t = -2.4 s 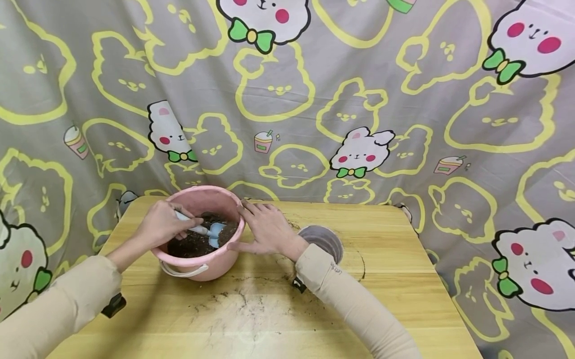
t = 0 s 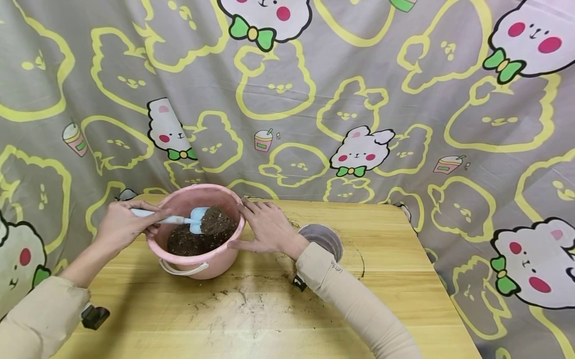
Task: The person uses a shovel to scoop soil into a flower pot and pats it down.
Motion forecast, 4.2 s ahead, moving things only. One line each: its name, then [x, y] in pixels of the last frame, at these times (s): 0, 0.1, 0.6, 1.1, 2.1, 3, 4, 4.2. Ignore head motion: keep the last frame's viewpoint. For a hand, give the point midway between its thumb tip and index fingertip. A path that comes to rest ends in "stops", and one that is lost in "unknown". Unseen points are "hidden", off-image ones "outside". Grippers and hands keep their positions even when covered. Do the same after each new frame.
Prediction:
small light blue shovel: [184, 220] [184, 220] [186, 217] [201, 216] [276, 224] [288, 231] [286, 223] [286, 223]
left hand: [163, 214] [164, 213] [163, 210] [179, 208] [266, 213] [285, 224] stops
right hand: [232, 226] [232, 226] [235, 224] [271, 227] [325, 247] stops

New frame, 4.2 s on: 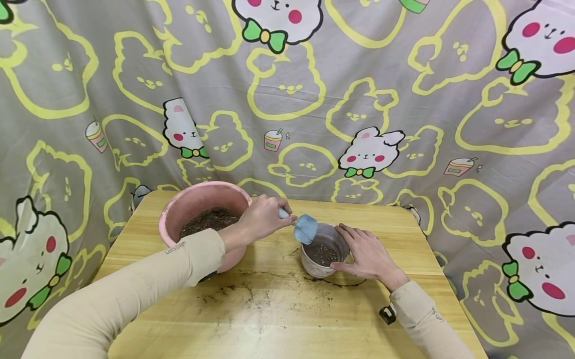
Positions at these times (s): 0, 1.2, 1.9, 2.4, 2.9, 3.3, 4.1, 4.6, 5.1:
small light blue shovel: [294, 220] [294, 222] [260, 213] [219, 204] [194, 203] [186, 206] [187, 207] [194, 210] [207, 216]
left hand: [294, 219] [288, 214] [248, 205] [202, 196] [179, 196] [176, 200] [184, 203] [190, 208] [201, 217]
right hand: [335, 247] [334, 247] [328, 243] [296, 234] [262, 227] [245, 221] [240, 221] stops

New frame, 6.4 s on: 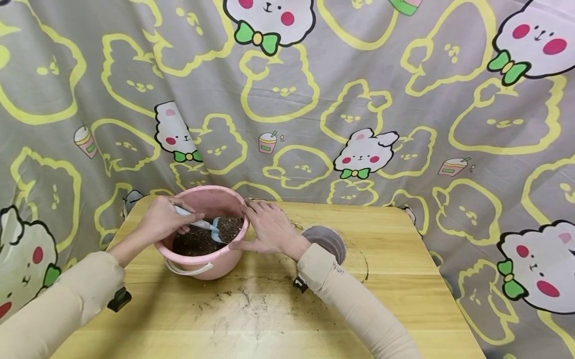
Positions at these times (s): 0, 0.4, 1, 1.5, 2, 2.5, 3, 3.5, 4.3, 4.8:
small light blue shovel: [207, 225] [203, 223] [191, 221] [189, 220] [188, 220] [189, 217] [203, 213] [234, 216] [282, 225] [289, 232]
left hand: [197, 217] [190, 214] [174, 213] [169, 213] [168, 212] [168, 210] [181, 204] [217, 205] [276, 215] [288, 224]
right hand: [234, 225] [234, 225] [234, 225] [234, 225] [235, 225] [235, 224] [258, 223] [301, 233] [329, 248] [329, 249]

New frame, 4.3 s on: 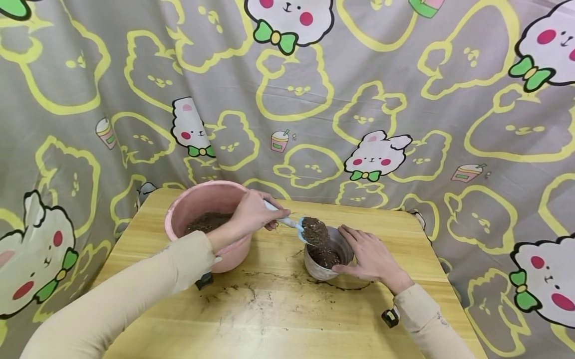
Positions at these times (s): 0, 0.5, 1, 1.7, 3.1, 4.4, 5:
small light blue shovel: [293, 223] [299, 230] [300, 227] [300, 223] [275, 217] [185, 204] [187, 208]
left hand: [286, 212] [298, 222] [300, 222] [301, 220] [268, 207] [174, 195] [181, 201]
right hand: [337, 249] [337, 249] [337, 250] [338, 250] [338, 249] [260, 229] [244, 223]

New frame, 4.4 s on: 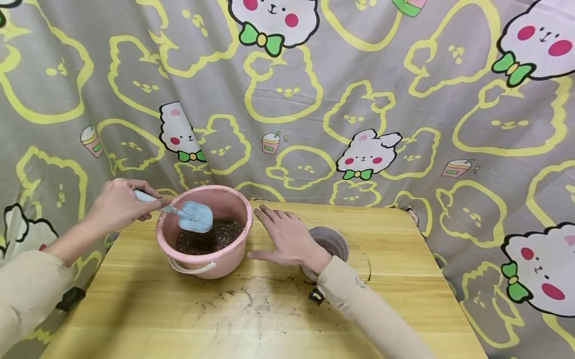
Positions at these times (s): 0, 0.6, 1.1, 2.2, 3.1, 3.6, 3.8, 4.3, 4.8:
small light blue shovel: [175, 210] [178, 214] [174, 212] [188, 218] [191, 234] [195, 234] [197, 235] stops
left hand: [163, 202] [171, 208] [172, 209] [186, 214] [186, 229] [192, 231] [193, 230] stops
right hand: [252, 232] [236, 227] stops

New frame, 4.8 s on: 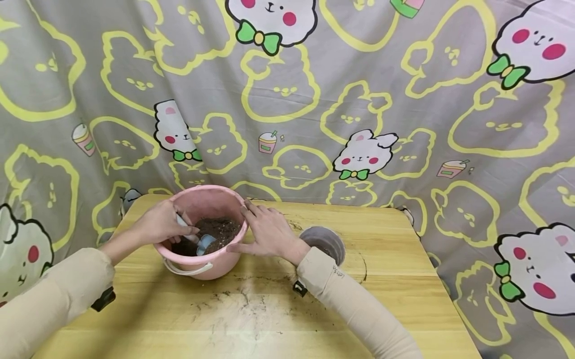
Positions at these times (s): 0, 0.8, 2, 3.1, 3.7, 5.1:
small light blue shovel: [195, 237] [200, 232] [189, 224] [187, 221] [194, 216] [282, 226]
left hand: [192, 234] [192, 227] [170, 215] [168, 213] [173, 207] [276, 216]
right hand: [233, 228] [233, 228] [233, 228] [233, 228] [266, 227] [331, 248]

